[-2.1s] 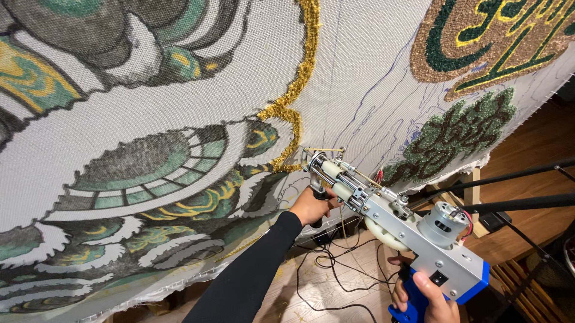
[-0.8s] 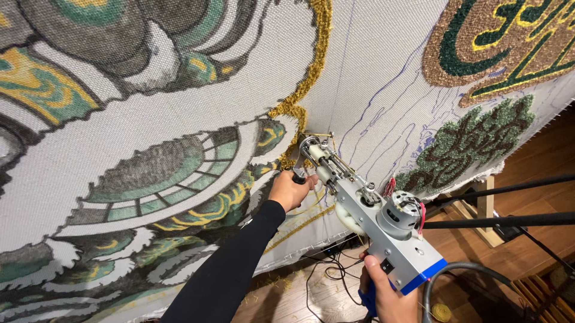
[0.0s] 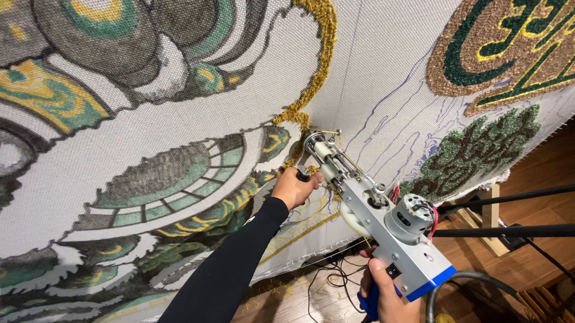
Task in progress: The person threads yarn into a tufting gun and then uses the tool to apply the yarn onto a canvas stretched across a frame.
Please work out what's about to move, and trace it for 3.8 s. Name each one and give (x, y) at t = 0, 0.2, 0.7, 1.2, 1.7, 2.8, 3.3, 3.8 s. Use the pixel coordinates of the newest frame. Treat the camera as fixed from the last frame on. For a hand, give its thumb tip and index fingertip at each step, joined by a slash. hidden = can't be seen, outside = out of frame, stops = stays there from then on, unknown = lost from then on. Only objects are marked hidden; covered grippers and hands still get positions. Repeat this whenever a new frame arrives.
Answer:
silver and blue tufting gun: (382, 229) (381, 228) (382, 223) (383, 221) (391, 216) (506, 230) (204, 227) (210, 267)
yellow yarn strand: hidden hidden hidden hidden hidden (392, 262) outside hidden
left hand: (321, 177)/(314, 186) (321, 175)/(314, 185) (322, 169)/(316, 176) (322, 164)/(319, 171) (329, 168)/(324, 169) (353, 204)/(353, 213) (157, 243)/(157, 249) (155, 265)/(154, 259)
right hand: (371, 260)/(367, 254) (372, 259)/(370, 255) (373, 259)/(382, 247) (375, 258)/(384, 247) (391, 259)/(399, 244) (412, 297)/(420, 297) outside unknown

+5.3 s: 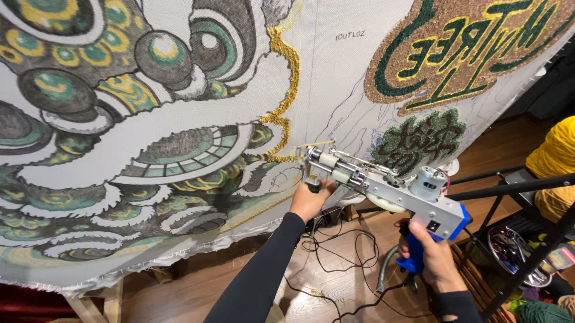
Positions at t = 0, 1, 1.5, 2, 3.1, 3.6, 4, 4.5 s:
silver and blue tufting gun: (402, 199) (354, 194) (346, 191) (324, 183) (317, 180) (318, 176) (318, 174) (319, 171)
left hand: (332, 185)/(329, 186) (310, 174)/(299, 182) (303, 170)/(293, 175) (277, 159)/(266, 159) (270, 148)/(265, 147) (271, 143)/(266, 141) (270, 140)/(265, 140) (271, 137)/(264, 137)
right hand: (412, 225)/(397, 228) (354, 211)/(355, 213) (345, 206)/(347, 209) (317, 205)/(323, 203) (308, 202)/(314, 202) (308, 198)/(313, 198) stops

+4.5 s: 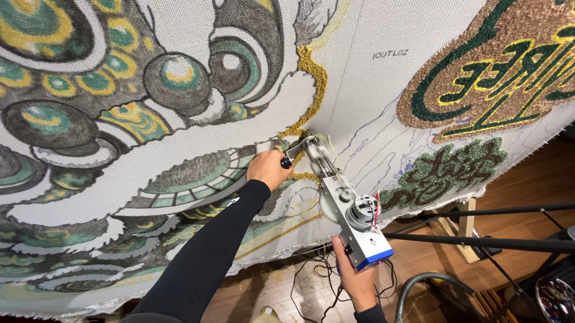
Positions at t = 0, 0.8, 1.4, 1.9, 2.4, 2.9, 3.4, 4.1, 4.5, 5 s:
silver and blue tufting gun: (347, 212) (390, 226) (401, 250) (384, 244) (379, 241) (378, 240) (360, 225) (346, 218) stops
left hand: (292, 166)/(284, 165) (339, 195)/(335, 189) (345, 212)/(346, 214) (329, 218)/(326, 225) (326, 216)/(321, 224) (326, 214)/(323, 222) (317, 198)/(310, 205) (298, 181)/(288, 183) (300, 178)/(287, 182) (300, 175)/(289, 178)
right hand: (334, 242)/(341, 241) (389, 265)/(391, 269) (401, 284)/(401, 289) (383, 278)/(384, 284) (377, 273)/(378, 279) (376, 270)/(376, 278) (355, 257)/(358, 258) (338, 248)/(341, 256) (337, 247)/(341, 255) (340, 246)/(342, 251)

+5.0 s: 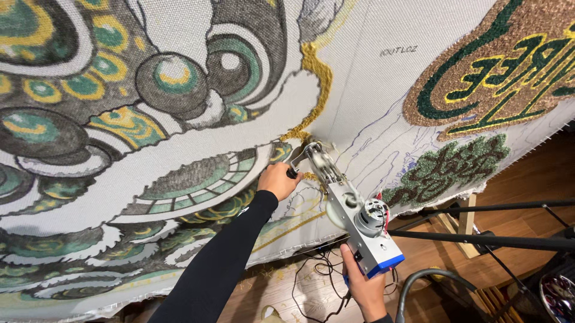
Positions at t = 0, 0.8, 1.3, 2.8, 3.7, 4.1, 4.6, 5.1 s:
silver and blue tufting gun: (353, 217) (357, 214) (381, 222) (394, 242) (354, 223) (352, 225) (353, 224) (356, 219)
left hand: (302, 175)/(290, 179) (306, 169)/(292, 174) (334, 188)/(329, 185) (342, 214)/(342, 216) (310, 190)/(297, 200) (300, 186)/(289, 191) (300, 182)/(288, 185) (304, 178)/(290, 183)
right hand: (344, 250)/(346, 254) (347, 247)/(351, 251) (380, 263)/(385, 260) (396, 275)/(386, 267) (347, 256)/(352, 261) (342, 256)/(345, 267) (342, 255)/(346, 264) (345, 252)/(349, 259)

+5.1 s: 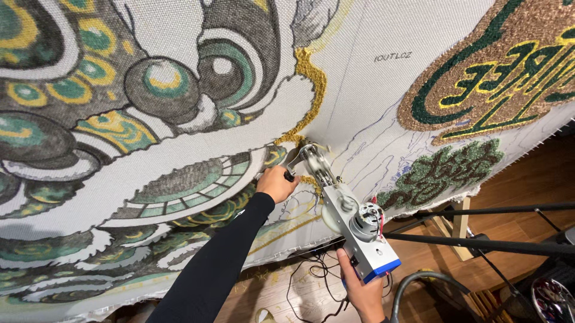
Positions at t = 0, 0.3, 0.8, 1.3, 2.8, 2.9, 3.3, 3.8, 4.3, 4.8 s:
silver and blue tufting gun: (351, 221) (353, 219) (361, 219) (444, 239) (237, 241) (233, 246) (256, 243) (402, 239) (460, 276) (449, 266)
yellow yarn strand: hidden hidden hidden hidden (442, 82) (422, 95) (370, 223) (345, 283) stops
left hand: (299, 179)/(286, 184) (301, 176)/(286, 182) (314, 180)/(297, 187) (367, 206)/(364, 208) (190, 254)/(186, 260) (185, 259)/(182, 263) (196, 255)/(194, 261) (296, 225)/(296, 221) (355, 250)/(355, 252) (357, 243)/(355, 246)
right hand: (340, 254)/(344, 261) (342, 253)/(346, 259) (354, 258)/(358, 259) (458, 288)/(444, 268) outside/(442, 9) outside (358, 296)/(338, 242) (431, 314)/(423, 302) outside/(474, 320) (464, 314)/(464, 308)

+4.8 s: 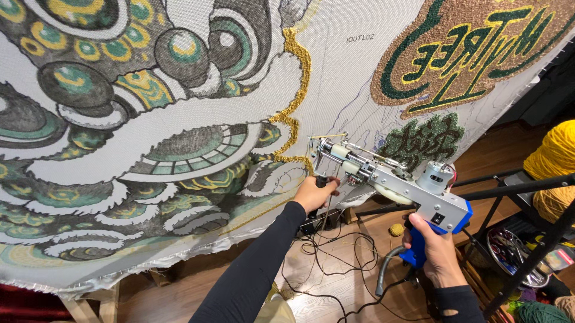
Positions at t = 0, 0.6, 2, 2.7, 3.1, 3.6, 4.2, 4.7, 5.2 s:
silver and blue tufting gun: (404, 191) (376, 187) (365, 179) (362, 176) (344, 168) (332, 172) (331, 170) stops
left hand: (336, 186)/(335, 191) (318, 185)/(317, 189) (313, 178)/(313, 182) (313, 175)/(307, 181) (297, 158)/(289, 165) (284, 153)/(278, 155) (283, 149)/(278, 151) (284, 147)/(279, 148) (286, 144)/(280, 146)
right hand: (412, 219)/(414, 218) (379, 208)/(380, 211) (366, 197)/(368, 200) (362, 193)/(364, 196) (342, 185)/(345, 190) (325, 197)/(328, 204) (324, 194)/(326, 198) stops

